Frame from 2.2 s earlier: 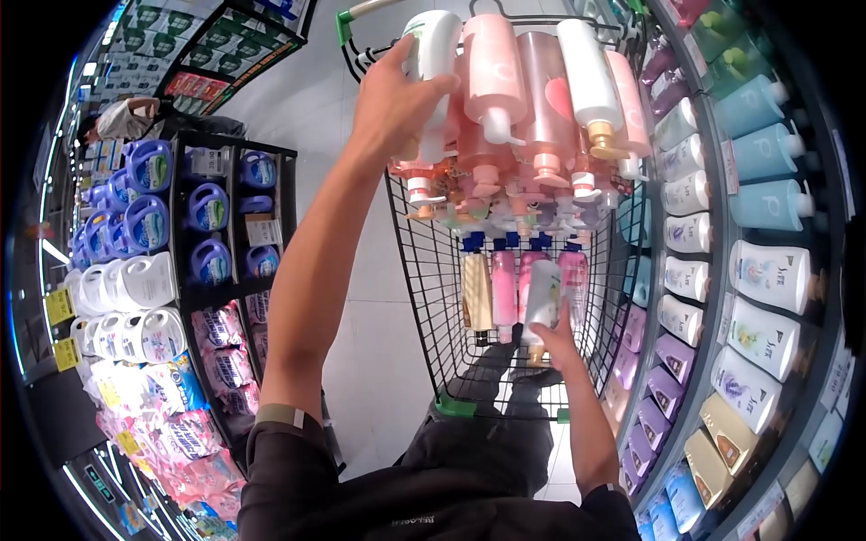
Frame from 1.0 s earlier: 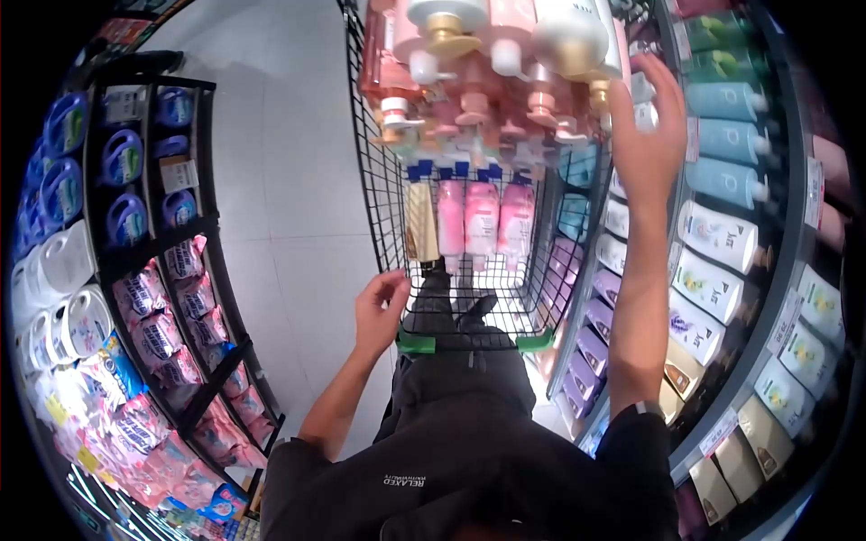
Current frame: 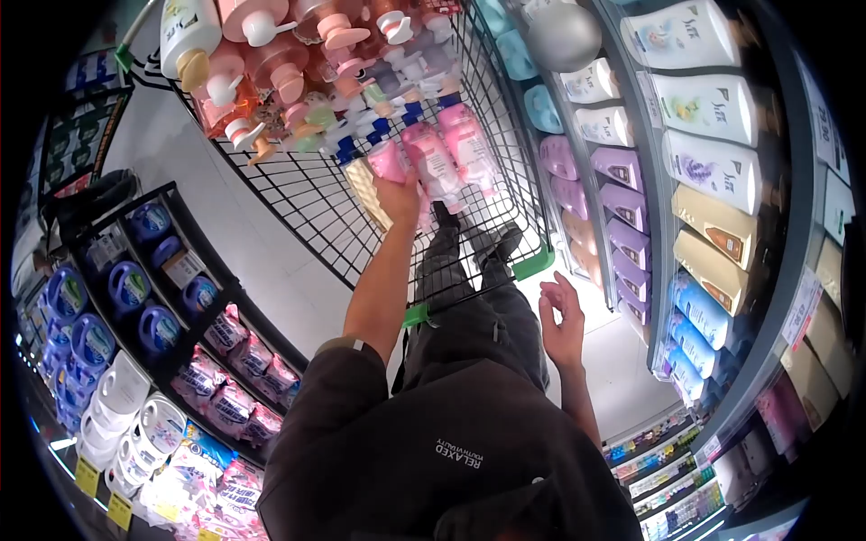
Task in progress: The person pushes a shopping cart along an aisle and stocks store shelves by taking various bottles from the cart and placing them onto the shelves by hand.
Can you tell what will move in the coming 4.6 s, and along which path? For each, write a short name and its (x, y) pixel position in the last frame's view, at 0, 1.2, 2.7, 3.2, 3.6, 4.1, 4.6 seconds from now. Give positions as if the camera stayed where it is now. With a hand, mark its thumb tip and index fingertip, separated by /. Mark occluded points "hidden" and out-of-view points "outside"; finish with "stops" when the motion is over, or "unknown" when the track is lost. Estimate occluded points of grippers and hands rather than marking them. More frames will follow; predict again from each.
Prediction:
pink rose pump bottle: (392, 168) (706, 491) (740, 458) stops
pink rose pump bottle: (432, 161) (432, 161) (432, 161) (420, 153) (437, 165) (569, 336) (700, 489)
left hand: (412, 174)/(383, 176) (697, 483)/(720, 493) (527, 304)/(529, 294) (443, 170)/(418, 178) (451, 174)/(445, 174) (500, 388)/(521, 321) (701, 509)/(756, 500)
right hand: (545, 300)/(555, 273) (692, 500)/(720, 507) (602, 386)/(624, 372) (564, 393)/(576, 382) (548, 394)/(562, 380) (640, 345)/(621, 320) (677, 509)/(716, 449)

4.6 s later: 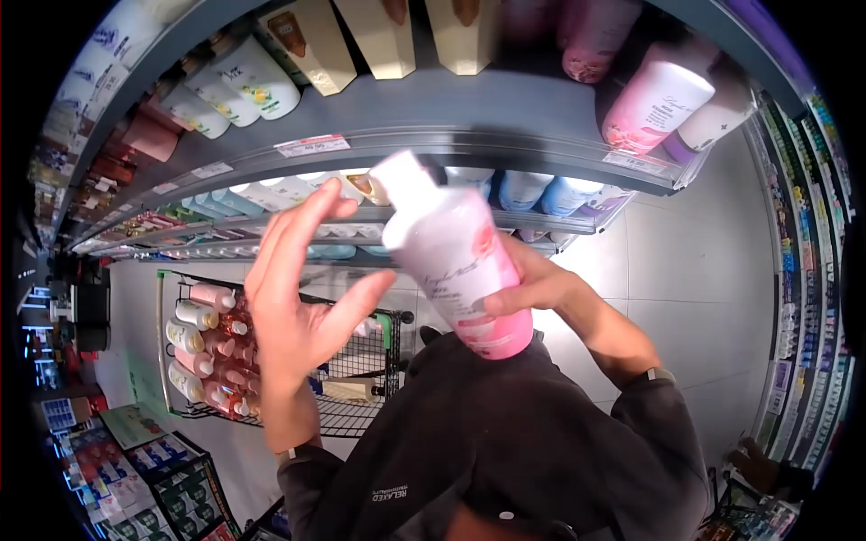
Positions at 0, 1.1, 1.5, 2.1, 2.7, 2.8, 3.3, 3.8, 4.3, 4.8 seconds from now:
pink rose pump bottle: (460, 268) (570, 70) (585, 71) (595, 79) stops
gold faceted bottle with black cap: (349, 391) (349, 391) (349, 391) (349, 391) (349, 391) (349, 391) (345, 389) (342, 378) (317, 365) (445, 152)
left hand: (395, 295)/(348, 185) (563, 99)/(530, 47) (576, 102)/(535, 46) (589, 107)/(548, 50) (494, 211)/(480, 180) (406, 278)/(400, 269) (363, 378)/(352, 403) (345, 372)/(356, 375) (305, 405)/(273, 364) (401, 272)/(313, 136)
right hand: (489, 315)/(442, 232) (582, 103)/(610, 63) (608, 123)/(638, 97) (623, 113)/(695, 108) (583, 170)/(635, 151) (506, 235)/(520, 198) (458, 338)/(449, 314) (460, 346)/(455, 322) (336, 299)/(332, 321) (436, 243)/(416, 133)

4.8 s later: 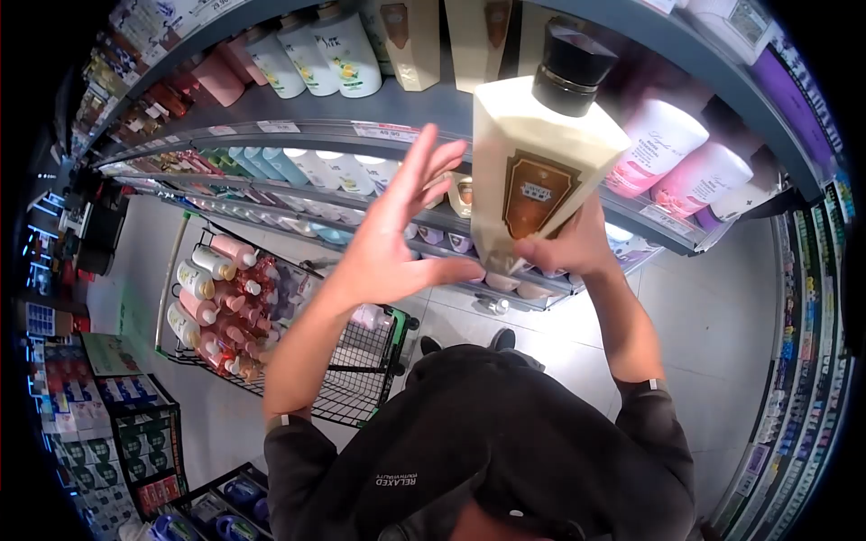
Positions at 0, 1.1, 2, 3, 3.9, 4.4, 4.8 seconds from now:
gold faceted bottle with black cap: (539, 176) (541, 77) stops
gold faceted bottle with black cap: (463, 193) (463, 193) (463, 193) (409, 238) (413, 69) (452, 67) (460, 60)
left hand: (475, 266)/(435, 125) (544, 123)/(497, 57) (451, 206)/(438, 187) (419, 257)/(387, 220) (428, 70)/(404, 30) (471, 46)/(450, 22) (467, 110)/(425, 75)
right hand: (517, 248)/(514, 153) (532, 107)/(547, 77) (552, 221)/(575, 189) (511, 324)/(524, 289) (525, 316)/(538, 287) (527, 271)/(532, 247) (497, 115)/(566, 80)

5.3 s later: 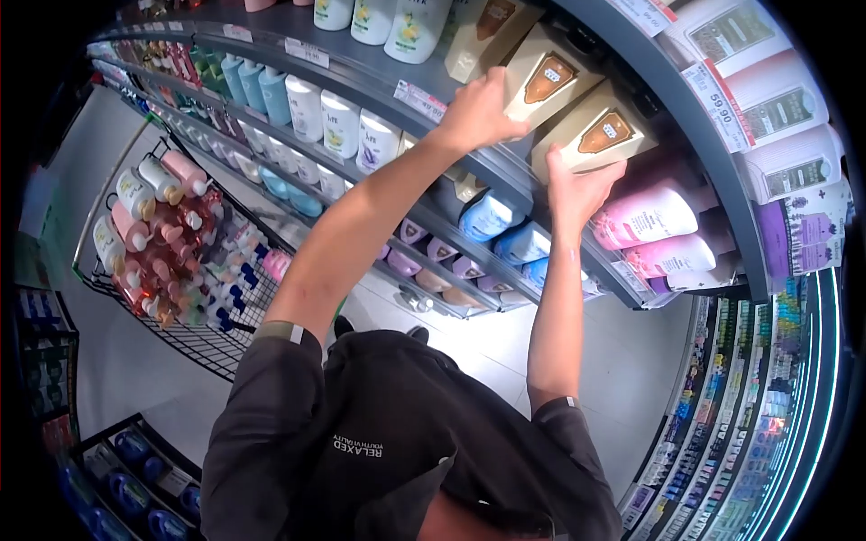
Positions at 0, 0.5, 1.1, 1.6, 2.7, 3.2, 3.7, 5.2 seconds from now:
gold faceted bottle with black cap: (547, 78) (538, 94) stops
gold faceted bottle with black cap: (468, 185) (468, 185) (472, 177) (465, 181) (446, 189) (448, 188) (450, 194) (462, 200)
left hand: (527, 128)/(498, 77) (356, 151)/(350, 122) (292, 338)/(285, 323) (311, 335)/(302, 308) (319, 354)/(313, 334) (313, 352)/(307, 335) (328, 341)/(319, 325) (302, 356)/(299, 347)
right hand: (554, 146)/(613, 151) (446, 210)/(457, 187) (469, 162)/(476, 159) (460, 173)/(468, 168) (436, 182)/(456, 177) (450, 190)/(463, 173) (449, 192)/(475, 166) (412, 329)/(414, 312)

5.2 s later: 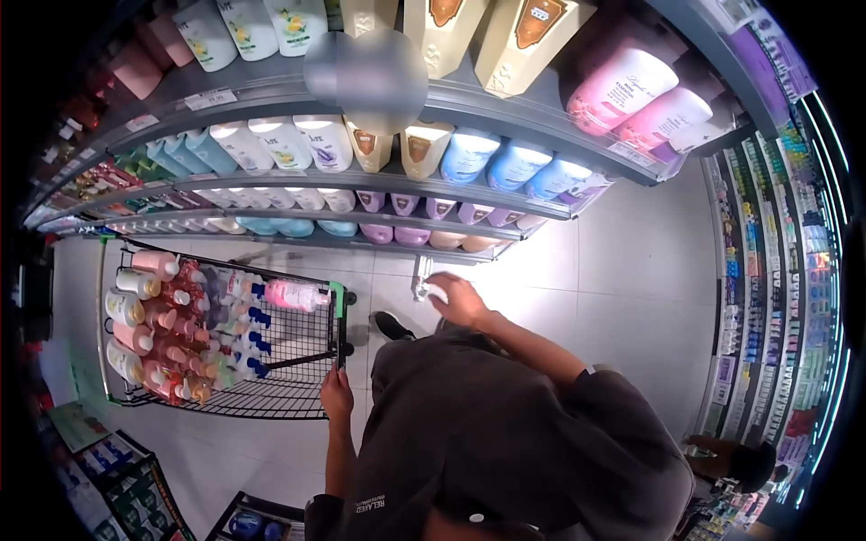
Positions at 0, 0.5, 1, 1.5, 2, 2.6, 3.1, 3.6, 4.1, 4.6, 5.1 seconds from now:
pink rose pump bottle: (294, 295) (294, 295) (294, 295) (294, 295) (294, 295) (294, 295) (294, 295) (286, 299) (292, 315) (248, 364) (443, 200)
gold faceted bottle with black cap: (528, 34) (527, 26) (528, 24) (470, 9) (466, 17) hidden hidden hidden hidden hidden (466, 13)
gold faceted bottle with black cap: (444, 24) (444, 24) outside (372, 1) (368, 10) hidden hidden hidden hidden hidden (369, 7)
left hand: (342, 370)/(335, 362) (418, 145)/(389, 102) (456, 42)/(394, 3) (398, 37)/(335, 2) (392, 38)/(323, 5) (402, 314)/(393, 300) (370, 350)/(362, 345) (296, 293)/(301, 301) (292, 312)/(302, 319) (227, 391)/(222, 363) (367, 295)/(350, 231)
right hand: (432, 298)/(428, 280) (511, 74)/(579, 48) (498, 70)/(536, 53) (441, 58)/(486, 42) (436, 62)/(483, 41) (475, 309)/(478, 294) (482, 313)/(481, 303) (536, 368)/(539, 361) (473, 348)/(479, 339) (254, 370)/(196, 326) (449, 248)/(436, 178)

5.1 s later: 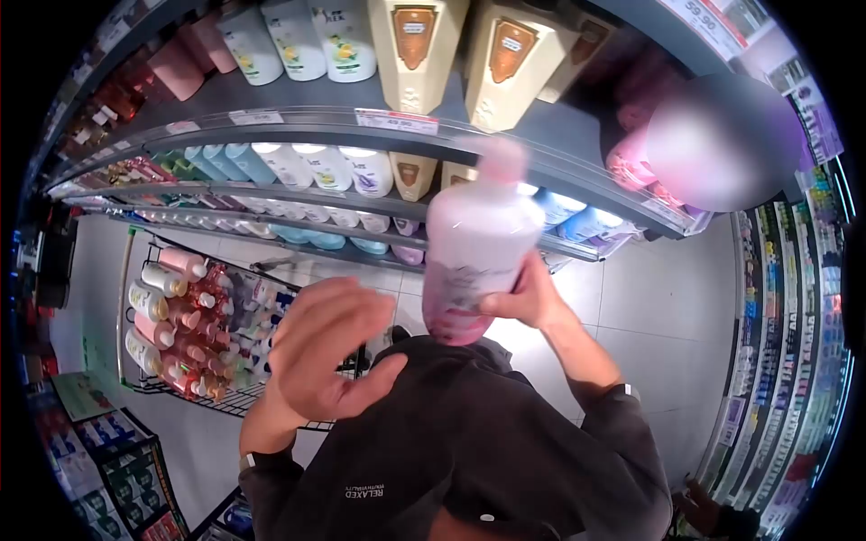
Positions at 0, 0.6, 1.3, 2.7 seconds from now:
pink rose pump bottle: (474, 250) (588, 105) (591, 97) (543, 106)
left hand: (396, 353)/(387, 302) (569, 140)/(579, 90) (577, 145)/(570, 106) (388, 463)/(387, 461)
right hand: (475, 306)/(469, 232) (605, 150)/(641, 105) (592, 120)/(604, 102) (501, 297)/(499, 277)

